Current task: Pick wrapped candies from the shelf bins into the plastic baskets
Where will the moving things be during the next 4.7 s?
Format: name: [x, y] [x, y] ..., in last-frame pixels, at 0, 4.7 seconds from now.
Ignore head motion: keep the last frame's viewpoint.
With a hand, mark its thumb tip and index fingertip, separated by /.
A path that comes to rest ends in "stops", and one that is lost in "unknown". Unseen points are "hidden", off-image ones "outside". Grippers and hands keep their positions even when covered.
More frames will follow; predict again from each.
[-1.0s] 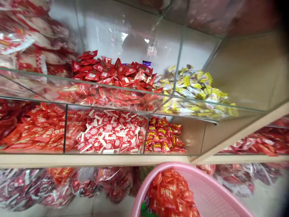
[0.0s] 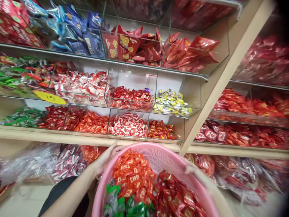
pink plastic basket: [154, 187] [117, 177]
left hand: [120, 143]/[130, 146] [103, 153]/[112, 145]
right hand: [184, 169]/[176, 155] [142, 180]/[141, 178]

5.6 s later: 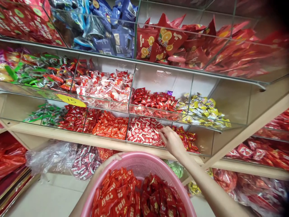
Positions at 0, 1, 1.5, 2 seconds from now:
red and white wrapped candy: hidden hidden [152, 135] [147, 149]
right hand: [161, 133]/[159, 134] [146, 158]/[145, 161] [152, 137]/[150, 138] [153, 148]/[151, 151]

